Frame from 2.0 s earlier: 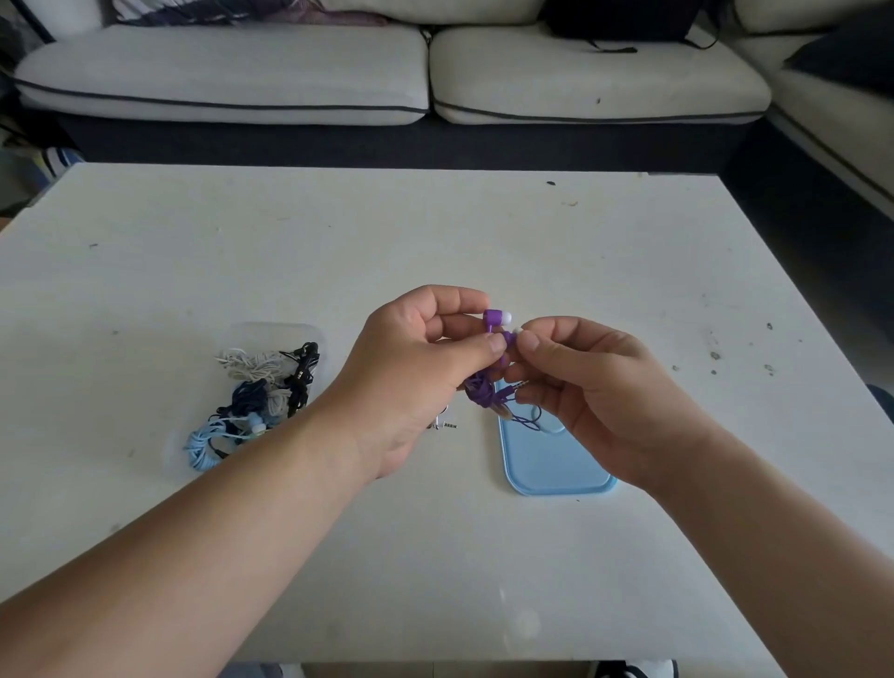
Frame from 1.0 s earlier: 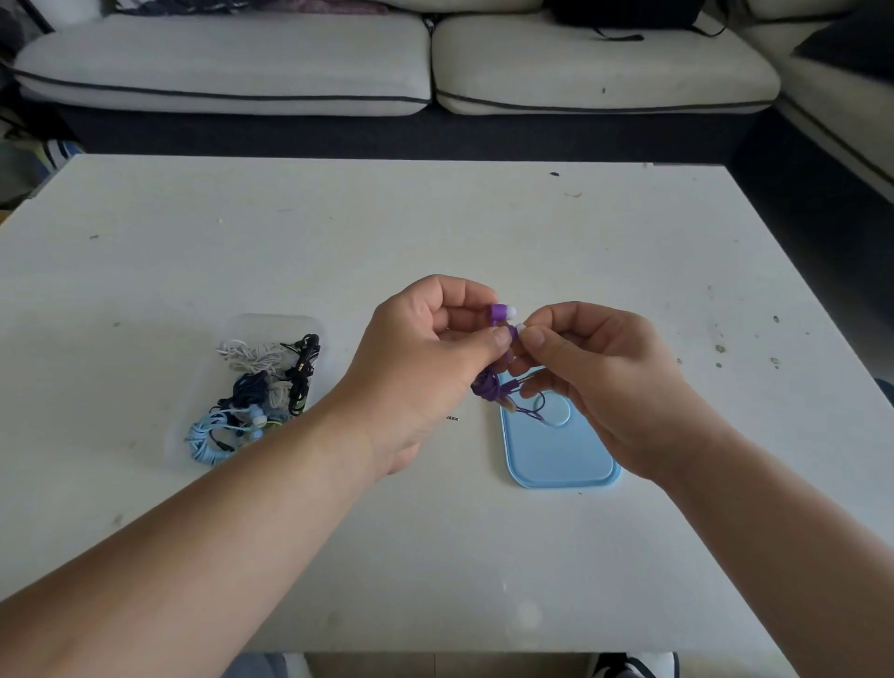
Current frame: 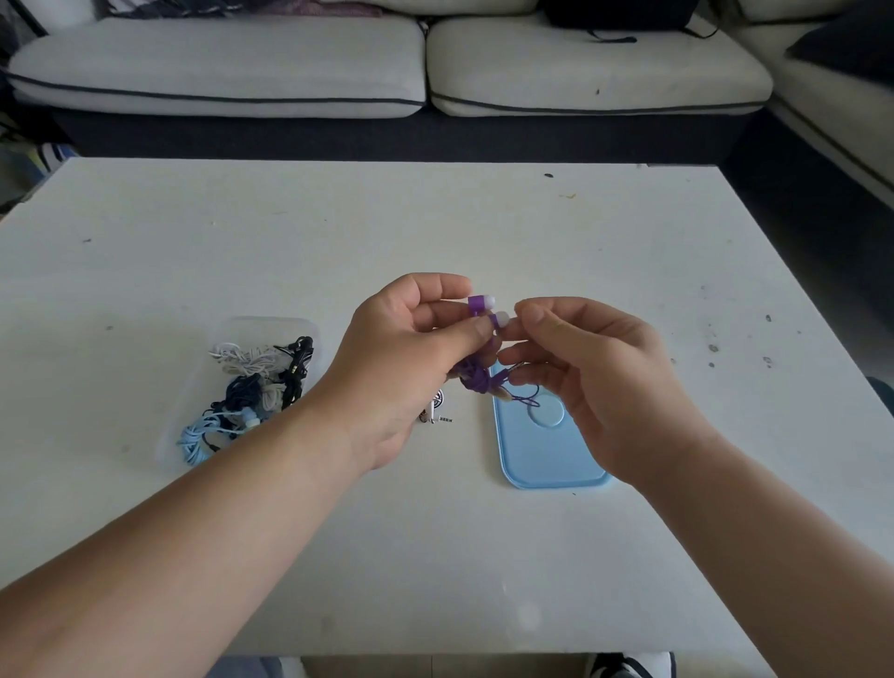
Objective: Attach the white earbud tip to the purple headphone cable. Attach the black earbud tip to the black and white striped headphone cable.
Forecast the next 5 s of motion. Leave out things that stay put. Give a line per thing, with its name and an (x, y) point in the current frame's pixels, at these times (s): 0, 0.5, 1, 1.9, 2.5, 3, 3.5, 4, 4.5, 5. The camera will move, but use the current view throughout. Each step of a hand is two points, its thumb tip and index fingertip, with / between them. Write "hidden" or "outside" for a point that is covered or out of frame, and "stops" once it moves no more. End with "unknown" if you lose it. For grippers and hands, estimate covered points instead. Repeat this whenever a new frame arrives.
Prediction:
purple earphones: (481, 368) (439, 377) (238, 353) (237, 366) (237, 374) stops
white earbud tip: (501, 319) (472, 326) (252, 304) hidden hidden hidden hidden hidden hidden hidden
black and white striped earphones: (434, 407) (434, 407) hidden hidden (435, 385) (448, 379) (422, 384) (429, 339) (445, 350) (497, 352)
left hand: (487, 325)/(472, 293) (453, 334)/(444, 300) (246, 313)/(229, 287) (259, 365)/(267, 375) (417, 382)/(414, 382) (447, 393)/(443, 371) (435, 365)/(480, 345) (471, 338)/(482, 338) (490, 338)/(500, 329) (541, 340)/(546, 339)
right hand: (532, 321)/(518, 324) (487, 322)/(465, 337) (314, 330)/(312, 344) (354, 360)/(342, 373) (489, 410)/(473, 421) (492, 441)/(496, 464) (481, 387)/(469, 354) (507, 345)/(483, 346) (508, 369)/(494, 360) (632, 360)/(624, 362)

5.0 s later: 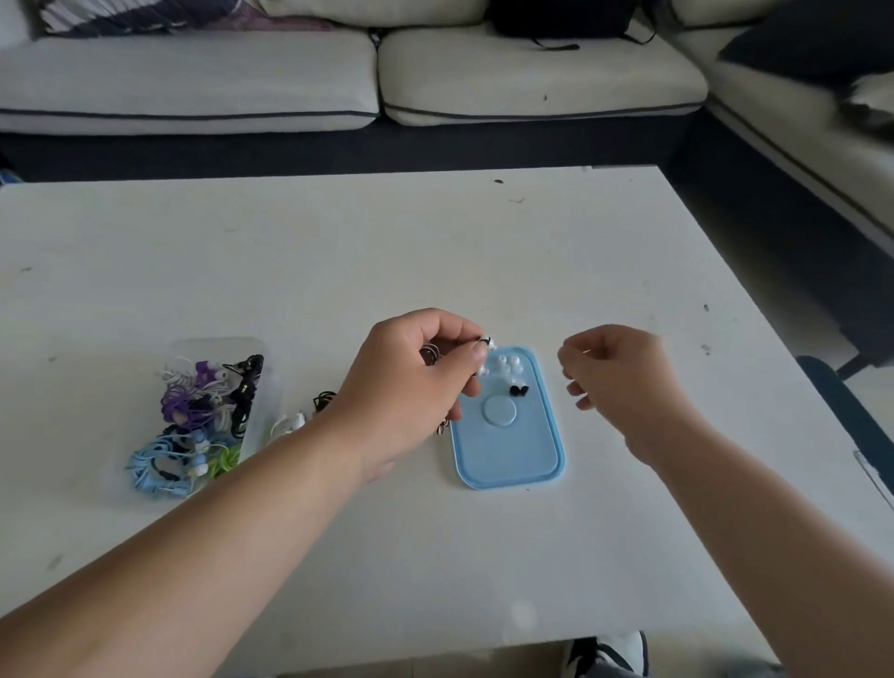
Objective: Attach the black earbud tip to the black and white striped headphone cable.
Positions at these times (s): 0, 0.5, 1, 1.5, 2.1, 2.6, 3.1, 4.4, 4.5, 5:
black and white striped earphones: (434, 359) (419, 367) (405, 362) (386, 346) (379, 343) (383, 341) (385, 337) (397, 341) stops
black earbud tip: (524, 390) (523, 392) (497, 367) (457, 329) (444, 325) (443, 319) (442, 315) (459, 321) stops
left hand: (477, 345)/(482, 343) (463, 361)/(468, 353) (447, 354)/(454, 339) (427, 332)/(435, 312) (422, 327)/(432, 320) (422, 327)/(428, 320) (420, 320)/(424, 313) (442, 330)/(445, 324) stops
right hand: (571, 356)/(564, 360) (539, 398)/(531, 404) (534, 381)/(532, 377) (471, 337)/(460, 336) (456, 334)/(443, 339) (453, 329)/(444, 339) (447, 328)/(437, 340) (468, 332)/(471, 338) (469, 330)/(471, 334) (469, 332)/(463, 341)

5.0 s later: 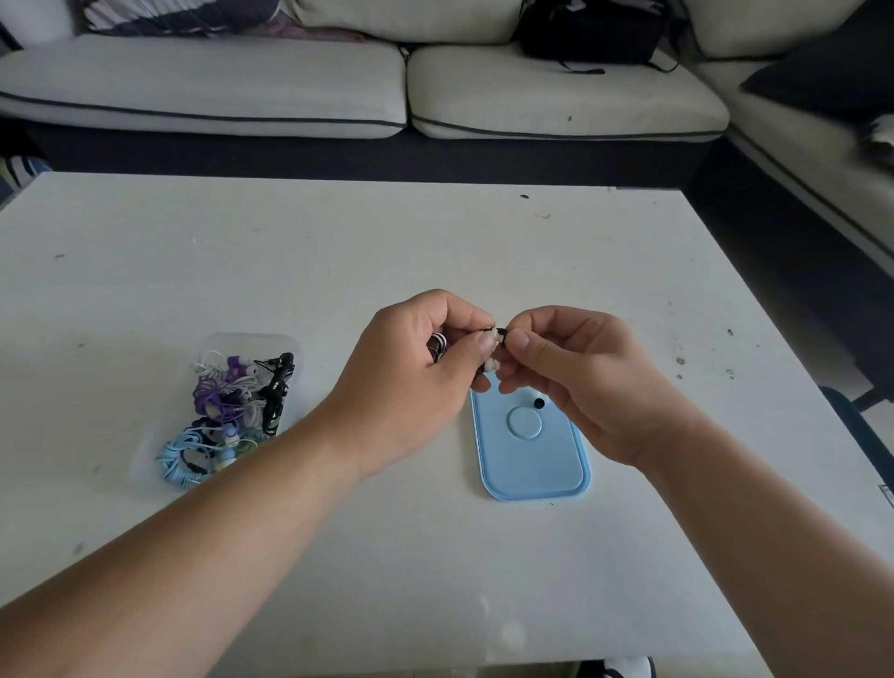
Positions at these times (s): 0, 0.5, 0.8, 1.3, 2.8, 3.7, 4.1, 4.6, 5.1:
black and white striped earphones: (439, 345) (438, 340) (433, 342) (425, 341) (431, 392) (425, 347) (423, 346) (424, 345) (450, 417)
black earbud tip: (503, 333) (501, 323) (491, 326) (480, 323) (486, 332) (489, 334) (490, 335) (490, 338) (494, 364)
left hand: (480, 338)/(485, 335) (481, 330)/(484, 326) (472, 333)/(478, 330) (465, 321)/(475, 322) (472, 337)/(483, 336) (469, 341)/(475, 334) (463, 339)/(478, 334) (466, 338)/(479, 326) (479, 361)/(488, 350)
right hand: (511, 342)/(505, 350) (510, 330)/(504, 347) (503, 330)/(493, 341) (495, 330)/(489, 340) (489, 335)/(472, 356) (500, 341)/(481, 345) (490, 344)/(482, 344) (504, 343)/(480, 334) (556, 392)/(557, 400)

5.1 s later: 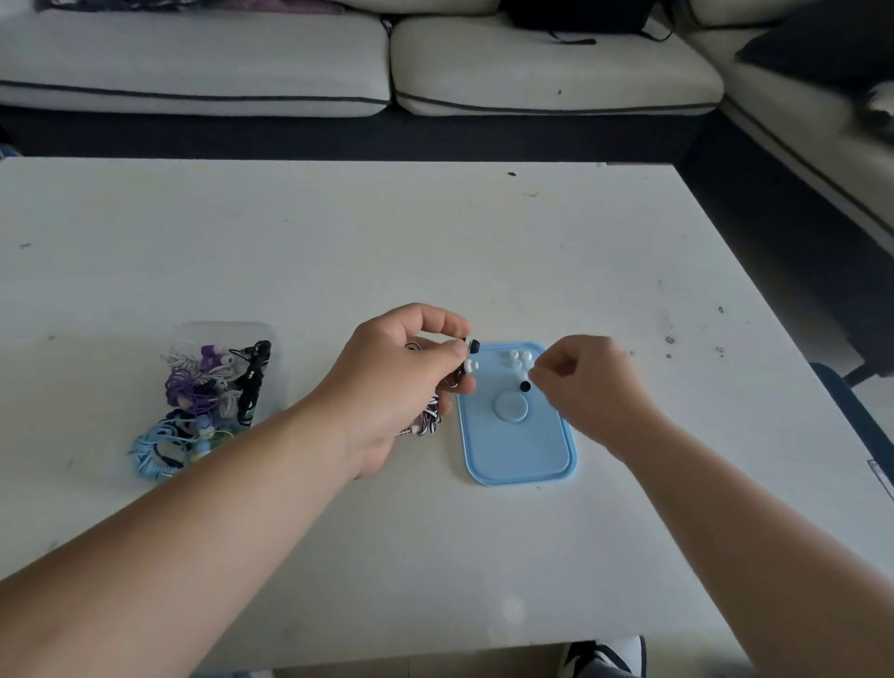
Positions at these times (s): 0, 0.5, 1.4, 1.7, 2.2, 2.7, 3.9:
black and white striped earphones: (429, 403) (420, 398) (377, 383) (368, 377) (365, 379) (361, 378) (356, 313)
black earbud tip: (474, 347) (469, 347) (430, 305) (421, 292) (433, 301) (431, 298) (417, 283)
black earbud tip: (525, 386) (505, 367) (459, 327) (442, 319) (437, 314) (436, 314) (423, 303)
left hand: (458, 344)/(467, 333) (468, 356)/(465, 338) (428, 332)/(424, 295) (422, 324)/(413, 282) (427, 323)/(414, 279) (425, 323)/(412, 285) (424, 309)/(388, 305)
right hand: (542, 375)/(543, 382) (540, 391)/(530, 399) (465, 341)/(462, 328) (444, 338)/(441, 325) (440, 340)/(441, 333) (444, 334)/(442, 330) (438, 322)/(433, 316)

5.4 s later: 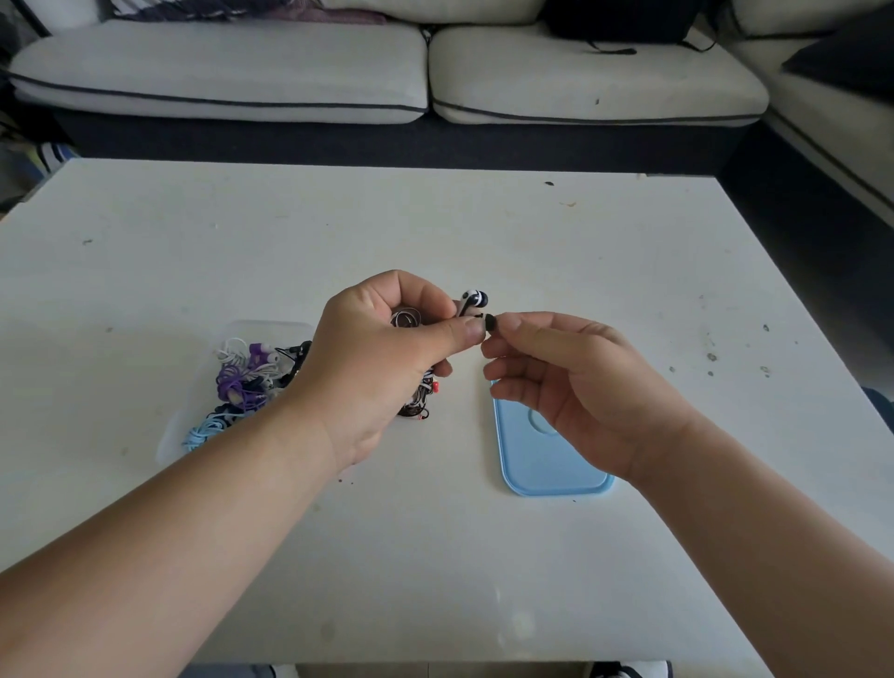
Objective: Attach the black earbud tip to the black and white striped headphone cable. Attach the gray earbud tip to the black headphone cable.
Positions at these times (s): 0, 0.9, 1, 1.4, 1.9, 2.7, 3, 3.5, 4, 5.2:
black and white striped earphones: (418, 380) (228, 367) (240, 379) (243, 364) (245, 376) (249, 395) stops
black earphones: hidden (378, 403) (378, 403) (378, 403) (378, 403) (412, 367) (425, 345) (427, 389) (409, 381) (400, 399)
left hand: (483, 329)/(452, 319) (254, 352)/(249, 335) (250, 365)/(246, 347) (240, 369)/(249, 321) (324, 366)/(339, 361) (408, 312)/(407, 336) (417, 273)/(409, 317) (437, 369)/(460, 342) (429, 341)/(434, 343) (413, 353)/(423, 345)
right hand: (506, 329)/(489, 338) (345, 355)/(333, 366) (325, 355)/(314, 368) (309, 348)/(298, 362) (416, 346)/(403, 360) (448, 495)/(472, 523) (442, 426)/(456, 391) (478, 371)/(462, 345) (446, 349)/(451, 318) (452, 379)/(451, 373)

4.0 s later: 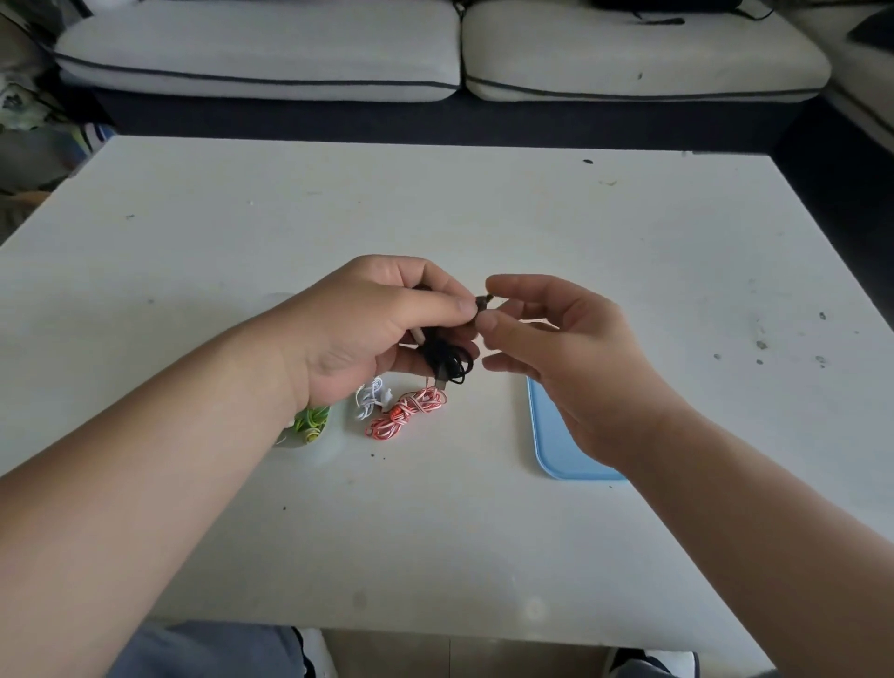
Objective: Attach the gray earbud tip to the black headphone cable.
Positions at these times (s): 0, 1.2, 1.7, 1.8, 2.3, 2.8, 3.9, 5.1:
black earphones: (447, 355) (436, 374) (470, 355) (460, 357) (463, 359) (481, 350) (551, 387) (507, 365)
left hand: (470, 315)/(475, 317) (451, 328)/(461, 320) (450, 308)/(460, 307) (453, 311)/(463, 311) (465, 328)/(476, 312) (494, 303)/(504, 293) (564, 333)/(576, 323) (543, 300)/(549, 295)
right hand: (486, 324)/(491, 293) (491, 355)/(490, 350) (517, 320)/(500, 324) (517, 320)/(497, 326) (526, 317)/(525, 306) (508, 335)/(506, 323) (644, 377)/(636, 388) (568, 324)/(548, 312)

